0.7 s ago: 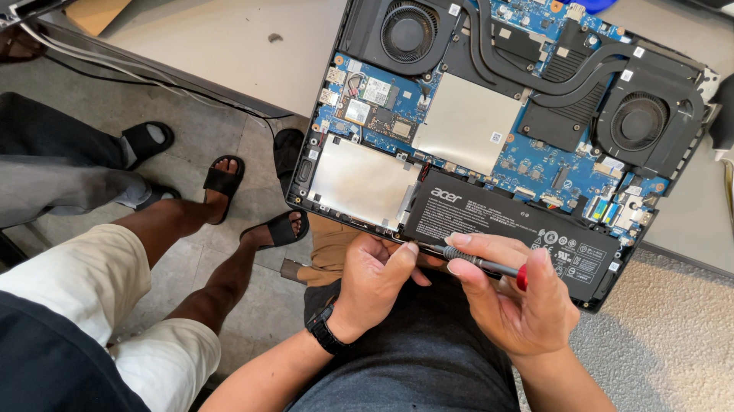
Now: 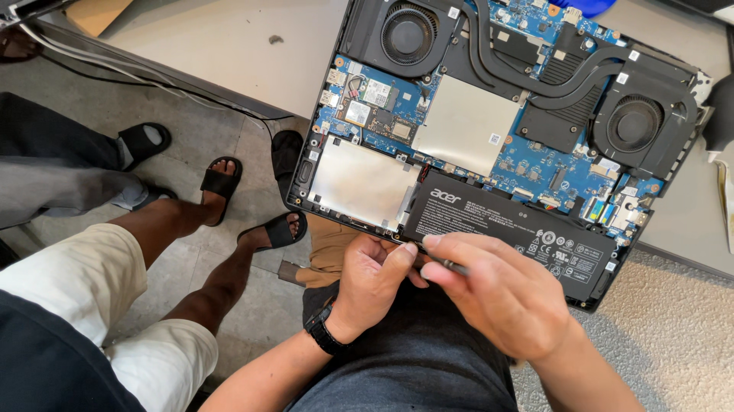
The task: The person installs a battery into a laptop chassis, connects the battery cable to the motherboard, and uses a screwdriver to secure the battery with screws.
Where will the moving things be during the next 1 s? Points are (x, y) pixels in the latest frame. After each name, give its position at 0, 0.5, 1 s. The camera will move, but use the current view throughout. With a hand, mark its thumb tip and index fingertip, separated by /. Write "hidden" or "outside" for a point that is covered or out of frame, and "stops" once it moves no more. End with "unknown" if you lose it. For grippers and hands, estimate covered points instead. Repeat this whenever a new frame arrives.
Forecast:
right hand: (435, 279)/(472, 267) (423, 288)/(421, 243) (440, 291)/(412, 256)

